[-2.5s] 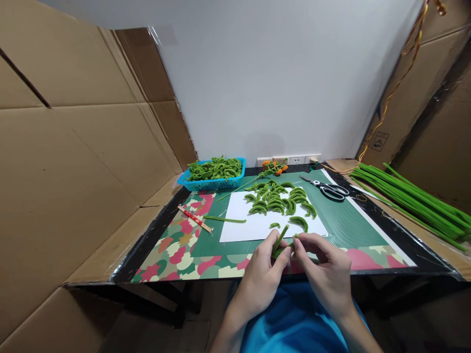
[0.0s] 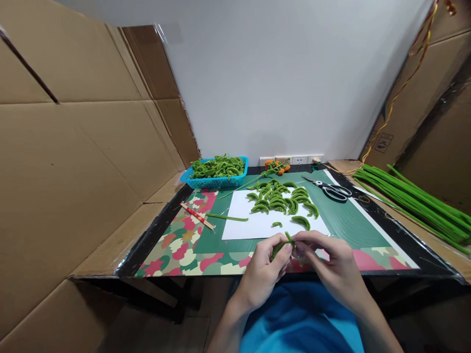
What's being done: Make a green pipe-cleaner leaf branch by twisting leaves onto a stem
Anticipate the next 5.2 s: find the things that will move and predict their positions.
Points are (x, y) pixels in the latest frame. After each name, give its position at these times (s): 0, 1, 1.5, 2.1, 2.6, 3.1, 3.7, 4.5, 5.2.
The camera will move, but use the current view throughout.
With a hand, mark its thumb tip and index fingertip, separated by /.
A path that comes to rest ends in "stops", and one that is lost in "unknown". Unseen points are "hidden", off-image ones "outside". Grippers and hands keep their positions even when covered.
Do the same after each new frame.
left hand: (293, 242)/(293, 257) (293, 248)/(293, 271) (292, 241)/(291, 261) (293, 239)/(291, 255) (294, 242)/(296, 254) (292, 239)/(292, 248) (285, 238)/(286, 253) (290, 238)/(291, 253) (290, 239)/(288, 246)
right hand: (298, 244)/(291, 242) (293, 246)/(293, 252) (289, 237)/(291, 247) (289, 237)/(290, 243) (295, 235)/(296, 247) (294, 240)/(290, 246) (292, 244)/(286, 244) (293, 235)/(292, 244) (298, 240)/(295, 245)

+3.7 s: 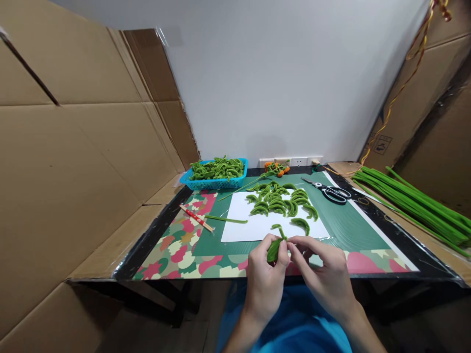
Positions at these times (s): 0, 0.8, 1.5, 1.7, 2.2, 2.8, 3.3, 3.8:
green pipe-cleaner leaf: (274, 250) (274, 249) (274, 248) (273, 251) (271, 259) (277, 258) (287, 251) (280, 254)
left hand: (285, 240)/(286, 256) (290, 240)/(290, 256) (290, 241)/(288, 248) (289, 247)/(288, 254) (294, 263)/(295, 270) (300, 261)/(304, 270) (286, 256)/(295, 255) (299, 256)/(298, 270)
right hand: (292, 246)/(286, 246) (293, 238)/(291, 246) (298, 242)/(295, 247) (303, 248)/(288, 236) (301, 263)/(293, 258) (298, 252)/(313, 274) (292, 246)/(310, 266) (305, 256)/(298, 263)

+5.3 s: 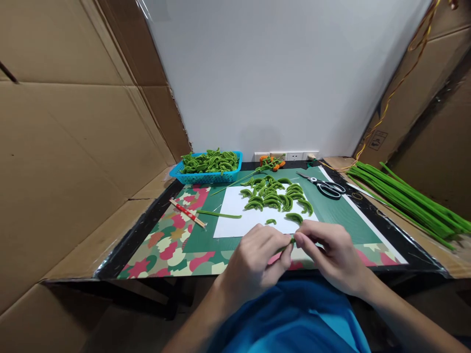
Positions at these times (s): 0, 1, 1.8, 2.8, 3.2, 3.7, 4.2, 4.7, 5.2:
green pipe-cleaner leaf: (286, 244) (291, 245) (291, 249) (295, 239) (298, 235) (293, 234) (294, 234) stops
left hand: (289, 248)/(294, 249) (294, 239)/(297, 253) (296, 237)/(294, 248) (293, 229)/(299, 243) (298, 233)/(304, 246) (303, 238)/(302, 250) (303, 238)/(299, 254) (295, 233)/(295, 249) (295, 234)/(291, 224)
right hand: (296, 235)/(302, 253) (303, 240)/(300, 250) (305, 240)/(301, 249) (310, 238)/(304, 245) (310, 228)/(312, 241) (297, 224)/(291, 226) (298, 228)/(291, 222) (323, 215)/(312, 212) (359, 212)/(359, 195)

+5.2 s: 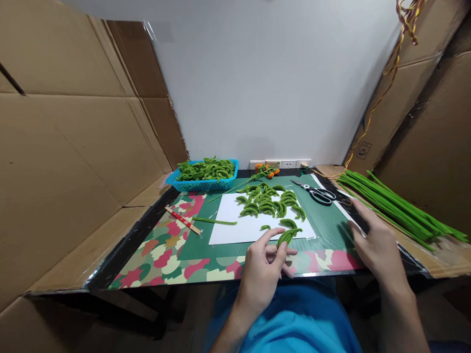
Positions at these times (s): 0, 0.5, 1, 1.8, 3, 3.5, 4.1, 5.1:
green pipe-cleaner leaf: (288, 236) (292, 241) (293, 242) (294, 238) (294, 239) (294, 242) (296, 249) (295, 251)
left hand: (289, 239)/(286, 231) (295, 243)/(286, 256) (299, 247)/(291, 267) (291, 243)/(283, 269) (298, 247)/(290, 253) (287, 242)/(291, 257) (282, 245)/(288, 261) (283, 241)/(284, 263)
right hand: (348, 218)/(349, 202) (294, 234)/(286, 229) (296, 234)/(295, 231) (291, 238)/(290, 229) (298, 235)/(296, 227) (295, 246)/(291, 239) (289, 253)/(290, 245) (288, 252)/(287, 247)

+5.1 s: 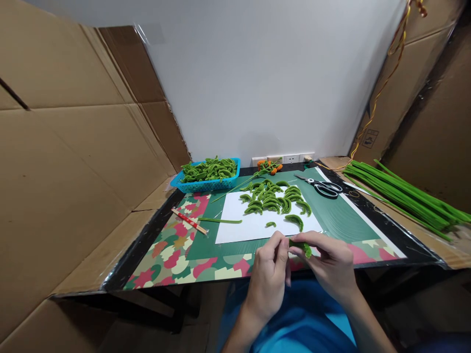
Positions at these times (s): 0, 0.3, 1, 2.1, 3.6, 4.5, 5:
green pipe-cleaner leaf: (300, 246) (302, 243) (294, 235) (293, 225) (278, 218) (273, 218) (273, 218)
straight green pipe-cleaner piece: (220, 221) (220, 221) (220, 221) (220, 221) (220, 221) (225, 221) (232, 201)
left hand: (287, 237)/(290, 259) (289, 235)/(290, 255) (289, 237)/(286, 256) (288, 226)/(283, 238) (275, 219)/(273, 221) (227, 221)/(224, 218) (226, 202)/(225, 209)
right hand: (293, 248)/(291, 242) (296, 246)/(292, 237) (300, 237)/(292, 226) (301, 230)/(293, 216) (297, 230)/(288, 237) (295, 235)/(288, 245) (290, 232)/(281, 237)

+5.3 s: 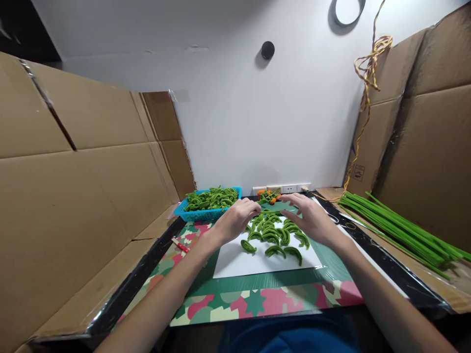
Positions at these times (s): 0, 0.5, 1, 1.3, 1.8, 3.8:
straight green pipe-cleaner piece: (263, 209) (265, 219) (272, 214) (275, 215) (275, 214) (265, 201)
black and white scissors: (325, 218) (325, 218) (325, 218) (325, 218) (325, 218) (315, 211)
left hand: (255, 212)/(258, 217) (251, 218)/(258, 221) (262, 217)/(263, 221) (266, 219)/(266, 223) (265, 216)/(265, 221) (253, 205)/(252, 208)
right hand: (282, 211)/(275, 203) (280, 220)/(282, 224) (282, 206)/(282, 207) (281, 209)/(281, 203) (283, 206)/(281, 202) (312, 209)/(314, 203)

